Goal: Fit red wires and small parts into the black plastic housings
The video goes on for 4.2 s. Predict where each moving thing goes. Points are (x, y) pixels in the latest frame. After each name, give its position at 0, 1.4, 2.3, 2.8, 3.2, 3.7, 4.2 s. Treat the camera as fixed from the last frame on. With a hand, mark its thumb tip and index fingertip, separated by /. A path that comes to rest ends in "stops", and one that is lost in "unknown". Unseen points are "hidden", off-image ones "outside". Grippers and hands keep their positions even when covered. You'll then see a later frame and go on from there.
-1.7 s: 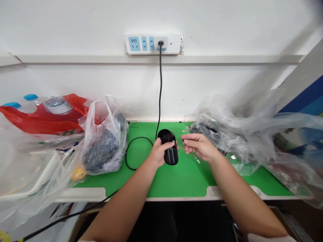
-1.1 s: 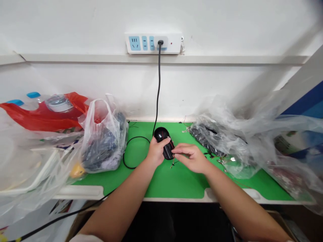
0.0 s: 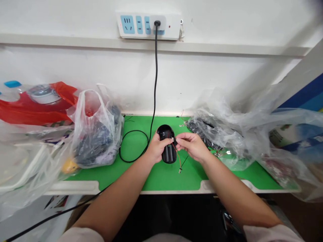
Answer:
black plastic housing with red wire: (167, 144) (167, 144) (169, 145) (166, 143) (167, 145) (171, 147) (175, 138)
left hand: (174, 140)/(168, 131) (174, 140)/(167, 133) (175, 142)/(169, 129) (172, 139)/(165, 127) (172, 141)/(167, 130) (177, 143)/(174, 135) (181, 148)/(178, 132)
right hand: (177, 141)/(176, 139) (177, 143)/(177, 142) (177, 144)/(178, 142) (173, 143)/(174, 151) (173, 145)/(170, 150) (179, 133)/(175, 125) (178, 135)/(176, 127)

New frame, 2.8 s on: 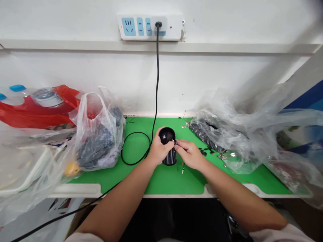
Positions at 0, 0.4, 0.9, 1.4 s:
black plastic housing with red wire: (168, 145) (169, 147) (173, 149) (177, 140)
left hand: (174, 142)/(167, 129) (175, 143)/(169, 131) (180, 146)/(176, 137) (184, 151)/(181, 134)
right hand: (175, 146)/(176, 153) (175, 147)/(172, 152) (182, 135)/(177, 127) (180, 137)/(179, 129)

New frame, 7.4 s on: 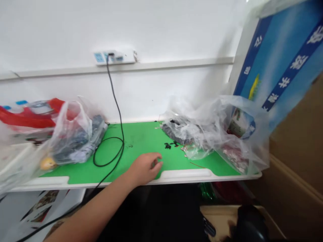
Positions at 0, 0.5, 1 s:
black plastic housing with red wire: hidden (158, 145) (133, 141)
black plastic housing with red wire: hidden (172, 131) (132, 130)
black plastic housing with red wire: hidden (163, 153) (136, 144)
left hand: (161, 163)/(162, 162) (135, 136)/(138, 137) unknown

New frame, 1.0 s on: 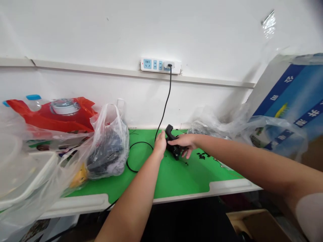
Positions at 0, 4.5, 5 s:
black plastic housing with red wire: (173, 148) (140, 134) (140, 134)
black plastic housing with red wire: (171, 136) (163, 130) (163, 130)
black plastic housing with red wire: (177, 151) (165, 144) (170, 143)

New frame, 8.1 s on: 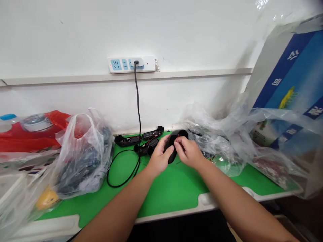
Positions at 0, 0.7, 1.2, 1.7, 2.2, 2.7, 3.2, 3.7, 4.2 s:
black plastic housing with red wire: (174, 145) (167, 144) (155, 139) (157, 139) (155, 138) (156, 139) (155, 144) (160, 151) (162, 151)
small black plastic clip: hidden hidden hidden hidden hidden hidden hidden (192, 159) (179, 146)
left hand: (174, 146)/(172, 136) (167, 144)/(169, 140) (154, 139)/(154, 134) (155, 139)/(154, 132) (155, 139)/(154, 134) (156, 138)/(153, 133) (160, 139)/(157, 137) (167, 146)/(163, 143) (168, 145)/(163, 138)
right hand: (174, 147)/(173, 146) (190, 131)/(189, 135) (178, 141)/(178, 146) (177, 144)/(177, 144) (177, 145)/(177, 143) (176, 147)/(174, 145) (186, 141)/(187, 147) (192, 159)/(192, 160) (180, 146)/(180, 144)

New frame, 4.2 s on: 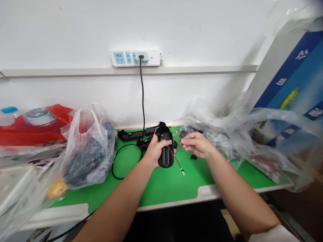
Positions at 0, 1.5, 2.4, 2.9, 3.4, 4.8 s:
black plastic housing with red wire: (165, 147) (168, 147) (167, 147) (168, 149) (169, 152) (218, 239)
small black plastic clip: (181, 143) (174, 143) (173, 142) hidden hidden hidden
left hand: (171, 142)/(166, 134) (172, 143)/(165, 130) (169, 144)/(164, 130) (172, 145)/(166, 133) (176, 146)/(170, 136) outside/(228, 215)
right hand: (183, 142)/(182, 141) (174, 144)/(173, 146) (173, 146)/(167, 147) (173, 149)/(169, 154) (179, 139)/(173, 134) (172, 153)/(168, 137)

